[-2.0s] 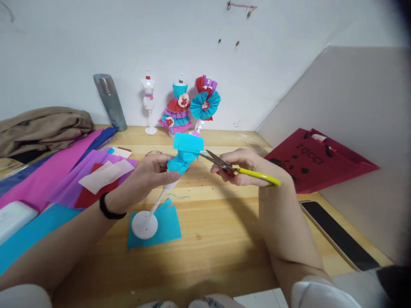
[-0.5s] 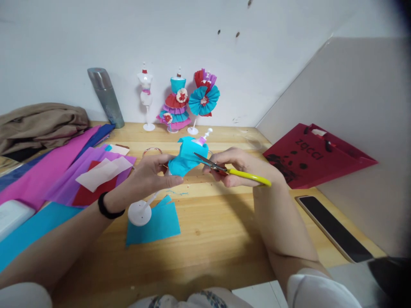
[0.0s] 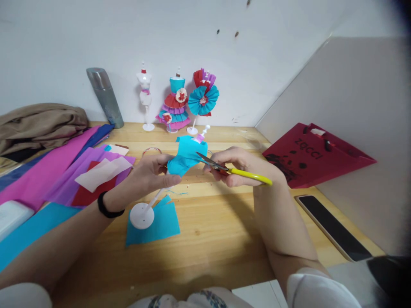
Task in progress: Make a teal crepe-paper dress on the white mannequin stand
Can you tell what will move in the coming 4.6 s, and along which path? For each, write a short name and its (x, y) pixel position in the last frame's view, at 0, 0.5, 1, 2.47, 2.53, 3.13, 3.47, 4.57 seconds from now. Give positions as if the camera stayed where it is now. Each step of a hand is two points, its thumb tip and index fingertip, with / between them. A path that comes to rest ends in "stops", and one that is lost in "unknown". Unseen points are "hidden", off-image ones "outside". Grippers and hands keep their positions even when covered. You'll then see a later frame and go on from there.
white mannequin stand with teal paper dress: (181, 163) (182, 163) (181, 163) (181, 159) (181, 159) (181, 160) (182, 162) (176, 156)
scissors with yellow and red handles: (226, 169) (226, 170) (225, 171) (223, 167) (223, 167) (223, 167) (219, 168) (217, 177)
left hand: (185, 179)/(176, 177) (186, 180)/(177, 177) (187, 180)/(176, 177) (183, 176)/(178, 172) (183, 176)/(178, 171) (183, 177)/(175, 174) (183, 178)/(172, 176) (180, 170)/(172, 169)
right hand: (227, 190)/(207, 176) (229, 191)/(207, 178) (223, 191)/(204, 177) (222, 188)/(207, 173) (222, 188)/(207, 174) (224, 191)/(208, 175) (219, 192)/(207, 176) (216, 204)/(215, 188)

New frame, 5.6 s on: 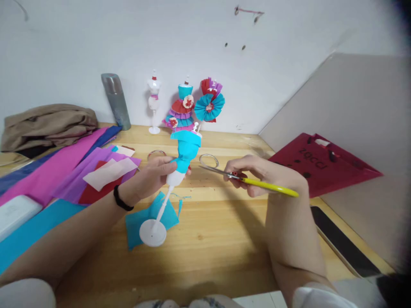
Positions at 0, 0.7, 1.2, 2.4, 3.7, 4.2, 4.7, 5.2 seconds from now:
white mannequin stand with teal paper dress: (181, 165) (189, 175) (190, 178) (191, 179) (190, 179) (189, 179) (189, 178) (187, 174)
left hand: (180, 165)/(180, 175) (185, 174)/(197, 172) (186, 178)/(197, 177) (188, 180)/(198, 181) (188, 181)/(196, 184) unknown
right hand: (243, 201)/(229, 185) (257, 192)/(227, 178) (255, 193)/(226, 180) (256, 196)/(226, 181) (249, 193)/(227, 178) (242, 192)/(226, 177) (246, 192)/(226, 177) (264, 190)/(225, 179)

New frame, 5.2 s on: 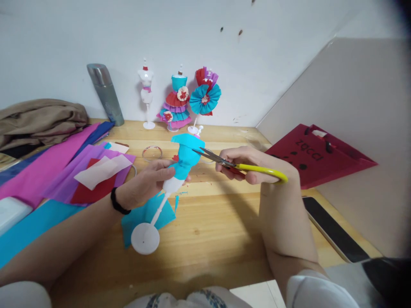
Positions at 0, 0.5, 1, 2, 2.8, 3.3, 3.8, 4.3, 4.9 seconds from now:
white mannequin stand with teal paper dress: (181, 170) (182, 172) (183, 172) (183, 172) (180, 167) (165, 161) (171, 165) stops
scissors with yellow and red handles: (232, 165) (231, 165) (230, 165) (229, 165) (225, 173) (213, 183) (221, 169) stops
left hand: (178, 171)/(186, 177) (180, 173)/(188, 175) (180, 174)/(185, 179) (181, 175)/(184, 181) (177, 167)/(184, 172) (156, 154)/(176, 163) (165, 159)/(183, 161) (164, 158)/(182, 170) (166, 159)/(184, 170)
right hand: (260, 186)/(220, 174) (253, 185)/(217, 174) (246, 186)/(218, 174) (245, 185)/(218, 174) (237, 199)/(216, 180) (214, 205)/(212, 193) (223, 189)/(212, 174) (237, 175)/(203, 177) (239, 176)/(204, 179)

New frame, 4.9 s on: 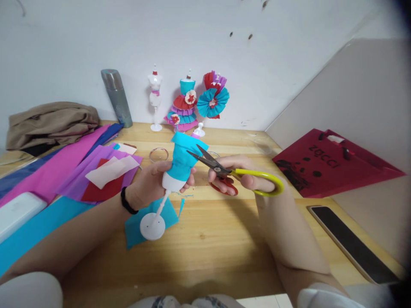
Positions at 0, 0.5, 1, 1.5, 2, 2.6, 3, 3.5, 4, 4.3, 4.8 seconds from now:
right hand: (249, 181)/(212, 182) (252, 180)/(215, 181) (246, 184)/(212, 181) (245, 183)/(211, 181) (247, 181)/(211, 180) (245, 184)/(211, 182) (246, 182)/(211, 179) (246, 184)/(211, 180) (237, 186)/(211, 181) stops

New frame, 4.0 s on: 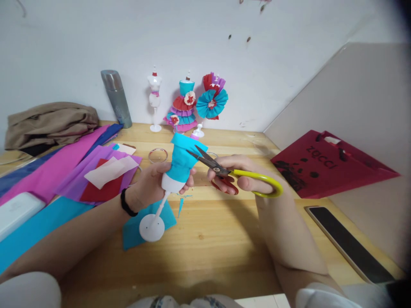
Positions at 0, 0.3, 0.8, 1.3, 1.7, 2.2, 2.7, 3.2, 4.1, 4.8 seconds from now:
right hand: (235, 186)/(210, 181) (237, 187)/(210, 181) (235, 187)/(210, 181) (241, 183)/(210, 180) (247, 184)/(213, 181) (246, 187)/(215, 183) (250, 190)/(218, 185) (247, 188)/(217, 183) (247, 188)/(217, 183) (254, 192)/(219, 184)

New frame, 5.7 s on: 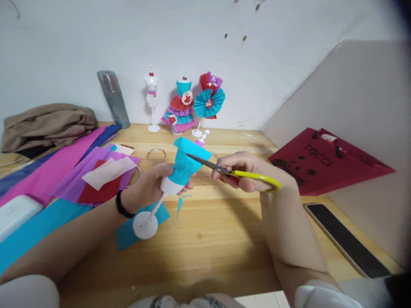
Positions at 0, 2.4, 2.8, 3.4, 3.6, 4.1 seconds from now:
white mannequin stand with teal paper dress: (180, 175) hidden (173, 152) (177, 159) (176, 159) (178, 166)
scissors with yellow and red handles: (229, 172) (202, 192) (202, 192) (202, 196) stops
right hand: (253, 193)/(216, 183) (207, 200)/(203, 191) (206, 195)/(206, 191) (190, 167)/(182, 165) (187, 166)/(181, 167) (183, 168)/(181, 167)

